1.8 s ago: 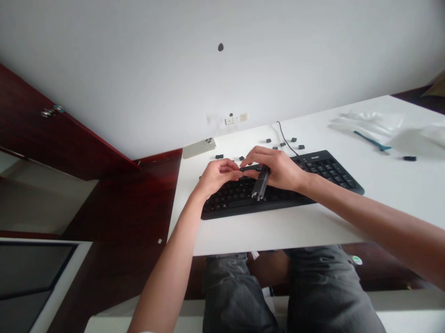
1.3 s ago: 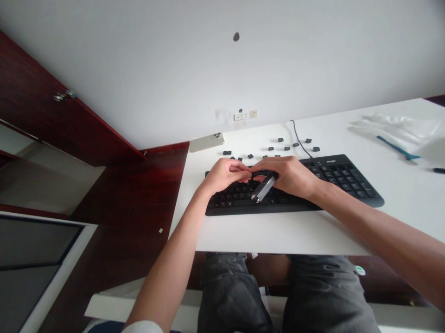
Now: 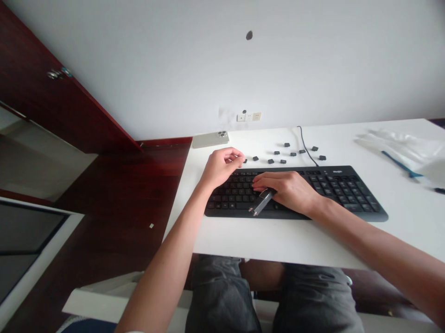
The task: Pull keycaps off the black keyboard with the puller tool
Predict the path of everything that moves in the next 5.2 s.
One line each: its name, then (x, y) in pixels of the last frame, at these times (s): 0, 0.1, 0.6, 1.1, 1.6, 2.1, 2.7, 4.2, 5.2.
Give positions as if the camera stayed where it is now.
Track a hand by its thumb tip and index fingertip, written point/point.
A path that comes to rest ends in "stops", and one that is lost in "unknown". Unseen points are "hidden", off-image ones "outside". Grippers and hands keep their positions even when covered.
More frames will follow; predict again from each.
dark grey keycap puller tool: (262, 202) (262, 201) (262, 204) (262, 203) (263, 204) (261, 207) (324, 158) (322, 159) (311, 168)
left hand: (247, 158)/(244, 161) (246, 159)/(244, 161) (246, 165)/(247, 166) (246, 168)/(248, 170) (247, 167)/(249, 168) (248, 169)/(250, 170) (274, 190)/(272, 180) (274, 173)/(274, 176) (287, 204)/(276, 187)
right hand: (267, 186)/(255, 190) (271, 186)/(253, 189) (276, 190)/(252, 187) (278, 192)/(251, 186) (272, 189)/(251, 188) (274, 194)/(252, 191) (292, 150)/(291, 166) (289, 174)/(286, 173) (286, 178)/(291, 184)

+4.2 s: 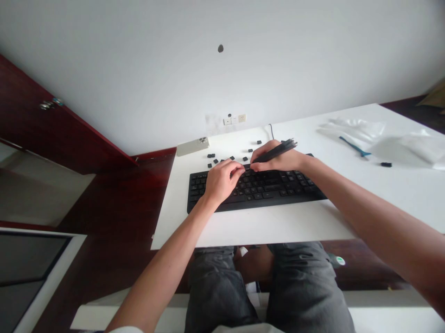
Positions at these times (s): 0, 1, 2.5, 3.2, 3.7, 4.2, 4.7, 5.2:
dark grey keycap puller tool: (276, 152) (268, 160) (260, 173) (259, 188) (261, 199) (278, 192) (257, 194) (250, 186)
left hand: (242, 169)/(243, 172) (256, 194)/(248, 181) (243, 184)/(244, 178) (242, 180)/(247, 182) (245, 180)/(253, 185) (247, 181)/(251, 176) (243, 176)/(245, 180) (236, 167)/(237, 165)
right hand: (252, 168)/(252, 167) (249, 172)/(256, 176) (244, 173)/(257, 180) (249, 181)/(253, 186) (252, 182)/(253, 187) (261, 172)/(259, 178) (253, 178)/(242, 175) (250, 176)/(242, 171)

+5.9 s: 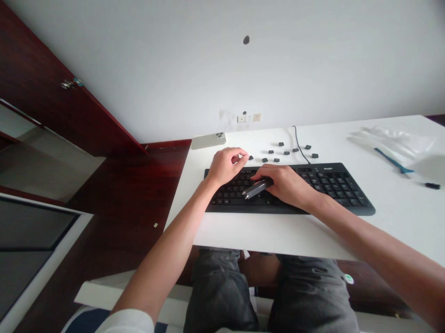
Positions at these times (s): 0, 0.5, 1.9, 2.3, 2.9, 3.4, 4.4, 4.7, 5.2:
dark grey keycap puller tool: (258, 187) (253, 180) (251, 195) (254, 200) (282, 175) (302, 149) (312, 157) (331, 155) (315, 164)
left hand: (248, 156)/(248, 160) (247, 157)/(246, 161) (247, 159)/(248, 163) (248, 160)/(248, 164) (252, 160)/(251, 165) (267, 172)/(259, 170) (267, 171)/(263, 173) (270, 176)/(267, 177) (271, 185)/(274, 182)
right hand: (267, 183)/(255, 182) (261, 181)/(257, 182) (271, 189)/(255, 188) (272, 190)/(252, 184) (274, 166)/(266, 166) (271, 148)/(259, 161) (279, 169)/(272, 170) (294, 169)/(290, 169) (290, 174)/(282, 175)

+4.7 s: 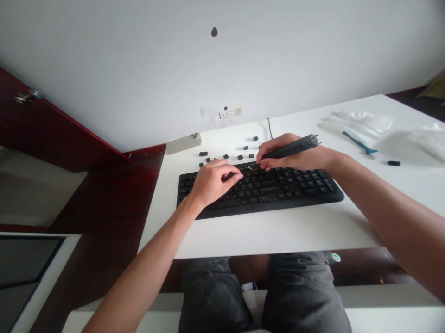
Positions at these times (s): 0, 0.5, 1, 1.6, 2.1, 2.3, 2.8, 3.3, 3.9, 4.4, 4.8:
dark grey keycap puller tool: (292, 148) (280, 158) (275, 166) (263, 198) (262, 205) (262, 206) (269, 211) (268, 188) (255, 196) (245, 169) (242, 172)
left hand: (241, 175)/(239, 176) (244, 184)/(247, 180) (241, 181)/(243, 177) (247, 183)/(253, 185) (244, 182)/(259, 175) (244, 182)/(257, 174) (249, 183)/(259, 177) (245, 179)/(245, 176) (242, 189)/(242, 187) (219, 157)/(221, 162) (216, 155)/(219, 162)
right hand: (261, 166)/(258, 166) (258, 171)/(252, 173) (253, 176)/(250, 179) (238, 185)/(249, 187) (242, 185)/(244, 185) (243, 184)/(245, 186) (247, 184)/(247, 189) (262, 170)/(244, 167) (244, 186)/(236, 189) (237, 181)/(237, 178) (235, 182)/(237, 180)

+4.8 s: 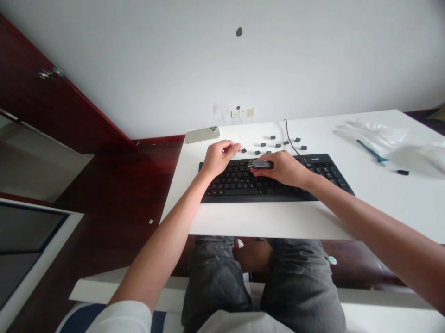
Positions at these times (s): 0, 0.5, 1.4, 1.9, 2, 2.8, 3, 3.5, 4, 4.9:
dark grey keycap puller tool: (261, 165) (261, 168) (256, 182) (257, 186) (258, 177) (264, 167) (261, 174) (254, 184) (249, 190) (314, 132)
left hand: (242, 145)/(240, 153) (242, 145)/(240, 153) (242, 146)/(241, 153) (243, 148)/(243, 156) (243, 148)/(243, 156) (242, 148)/(242, 156) (242, 148)/(241, 155) (242, 148)/(242, 156) (244, 151)/(241, 160) (281, 158)/(275, 154)
right hand: (254, 173)/(255, 172) (255, 173)/(252, 170) (270, 175)/(252, 176) (271, 180)/(250, 176) (266, 175)/(252, 174) (258, 171)/(257, 169) (265, 172)/(253, 170) (269, 175)/(253, 176) (264, 181)/(255, 180) (280, 134)/(280, 151)

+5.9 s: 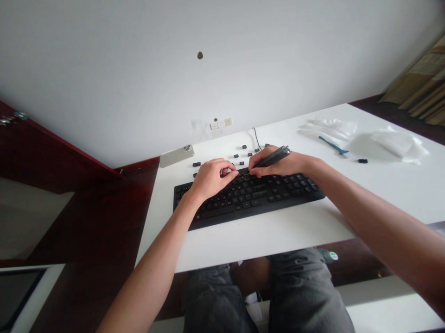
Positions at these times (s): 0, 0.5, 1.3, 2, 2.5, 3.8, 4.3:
dark grey keycap puller tool: (273, 158) (270, 162) (269, 158) (260, 180) (262, 183) (261, 178) (261, 190)
left hand: (236, 172)/(235, 174) (236, 182)/(237, 180) (250, 193)/(246, 183) (247, 190)/(246, 186) (231, 184)/(238, 178) (244, 192)/(246, 191) (238, 189)/(244, 190)
right hand: (253, 174)/(252, 175) (251, 177)/(256, 182) (248, 165)/(260, 172) (255, 172)/(255, 177) (248, 175)/(253, 181) (246, 172)/(254, 178) (254, 177)/(251, 182)

